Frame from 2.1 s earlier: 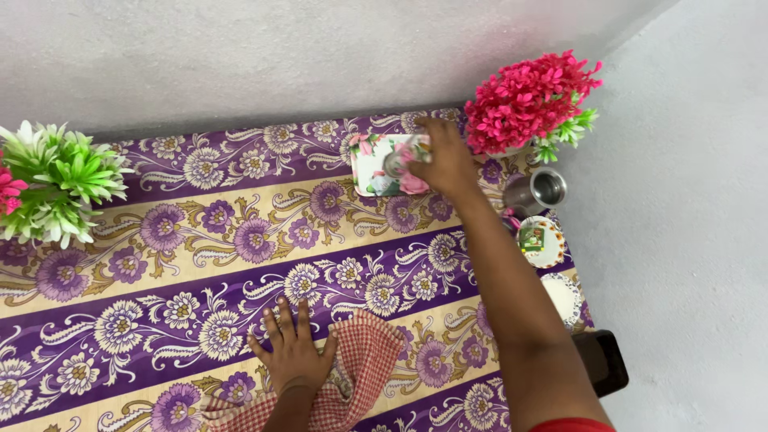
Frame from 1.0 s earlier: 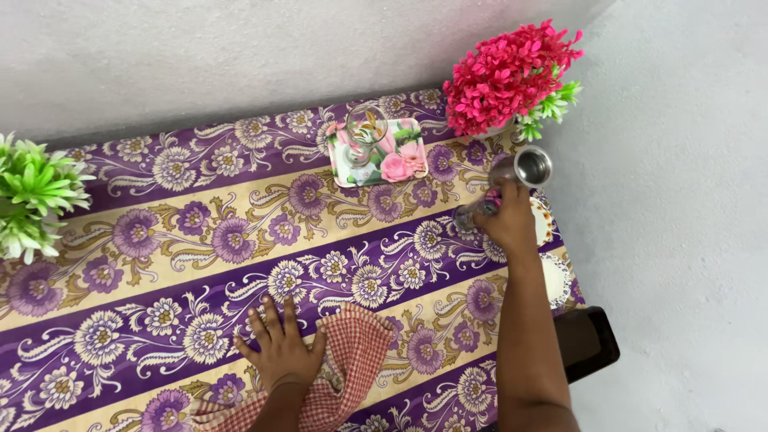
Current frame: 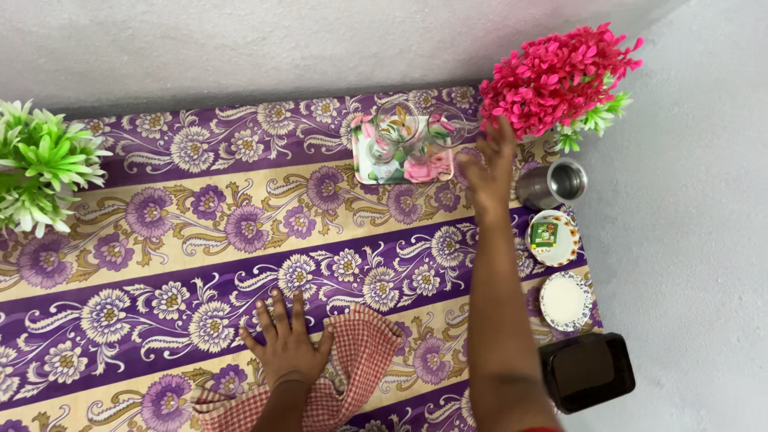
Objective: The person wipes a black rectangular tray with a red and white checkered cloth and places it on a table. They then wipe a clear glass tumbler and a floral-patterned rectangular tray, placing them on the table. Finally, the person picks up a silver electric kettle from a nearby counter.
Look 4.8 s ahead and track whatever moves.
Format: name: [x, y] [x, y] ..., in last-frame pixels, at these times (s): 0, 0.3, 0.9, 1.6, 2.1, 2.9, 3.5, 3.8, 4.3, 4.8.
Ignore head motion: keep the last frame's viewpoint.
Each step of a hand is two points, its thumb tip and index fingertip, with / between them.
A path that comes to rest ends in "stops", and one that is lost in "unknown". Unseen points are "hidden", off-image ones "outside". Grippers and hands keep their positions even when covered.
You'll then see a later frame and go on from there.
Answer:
floral rectangular tray: [402, 150] [403, 149] [406, 149] [411, 155] [436, 216] [457, 329] [475, 341] [478, 343] [475, 339] [484, 349]
left hand: [326, 327]/[295, 294] [324, 324]/[294, 290] [325, 327]/[294, 295] [325, 327]/[293, 294] [321, 324]/[288, 289] [317, 318]/[283, 285] [398, 343]/[395, 319] [413, 329]/[409, 305] [411, 325]/[409, 289] [418, 343]/[414, 307]
right hand: [459, 163]/[494, 125] [451, 173]/[461, 167] [452, 168]/[452, 165] [454, 171]/[456, 167] [479, 231]/[479, 226] [496, 342]/[493, 332] [496, 354]/[512, 343] [494, 360]/[514, 350] [474, 365]/[471, 369] [478, 363]/[473, 369]

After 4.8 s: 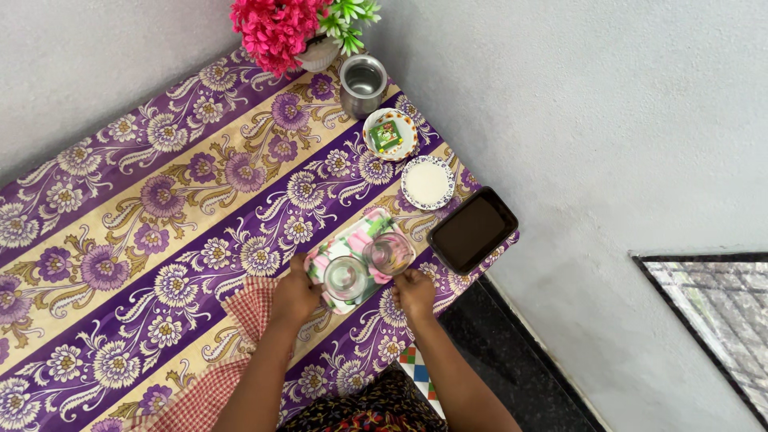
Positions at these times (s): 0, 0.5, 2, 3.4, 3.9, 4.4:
floral rectangular tray: [360, 260] [374, 251] [385, 256] [395, 410] stops
left hand: [321, 285]/[306, 257] [340, 283]/[317, 258] [335, 282]/[317, 254] [298, 327]/[301, 280] [612, 396]/[594, 327] outside
right hand: [396, 274]/[394, 281] [409, 258]/[407, 263] [413, 257]/[408, 270] [541, 329]/[530, 340] outside outside

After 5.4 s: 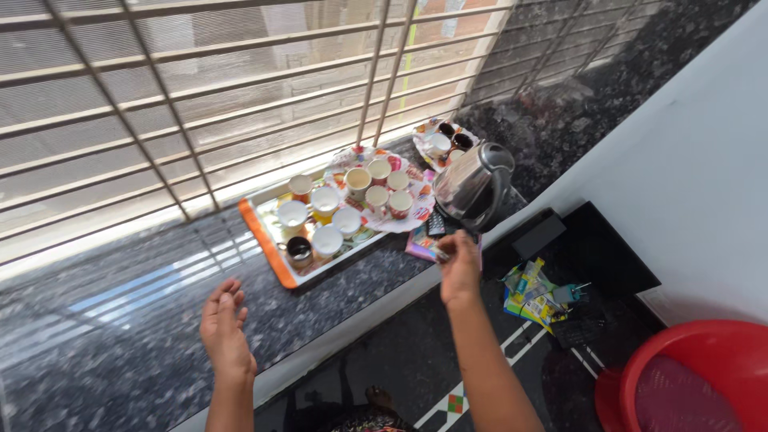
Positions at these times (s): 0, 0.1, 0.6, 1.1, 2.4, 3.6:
silver electric kettle: [473, 184] [473, 184] [438, 193] [429, 169] outside hidden
left hand: [226, 295]/[232, 282] [243, 287]/[247, 275] [332, 253]/[332, 242] [322, 269]/[321, 256] outside unknown
right hand: [462, 233]/[452, 241] [484, 232]/[478, 236] [438, 236]/[442, 224] [426, 228]/[431, 210] outside outside

